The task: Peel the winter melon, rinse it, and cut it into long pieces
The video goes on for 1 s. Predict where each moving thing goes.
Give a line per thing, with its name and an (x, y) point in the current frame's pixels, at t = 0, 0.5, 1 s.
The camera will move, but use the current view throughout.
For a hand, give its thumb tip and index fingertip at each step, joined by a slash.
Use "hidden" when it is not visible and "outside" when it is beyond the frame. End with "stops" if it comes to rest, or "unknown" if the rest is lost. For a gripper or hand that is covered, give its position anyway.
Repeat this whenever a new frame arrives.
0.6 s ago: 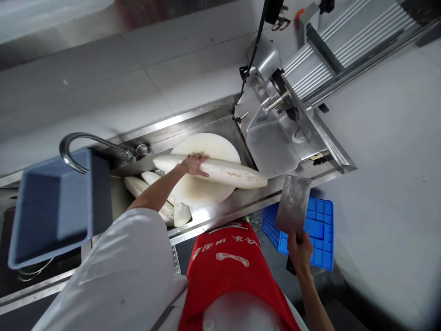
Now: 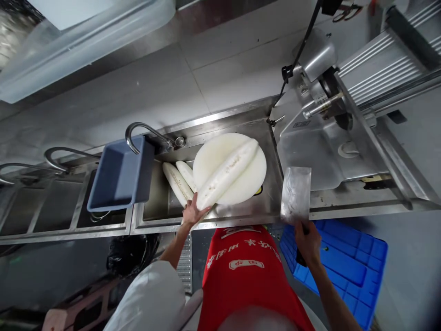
long peeled winter melon piece: (227, 173) (218, 172) (218, 168)
steel cleaver with black handle: (297, 204) (302, 203) (284, 195)
left hand: (208, 206)/(196, 192) (230, 187)/(226, 185) (238, 178)/(238, 171)
right hand: (296, 221)/(300, 230) (302, 219)/(305, 228) (283, 201)/(288, 211)

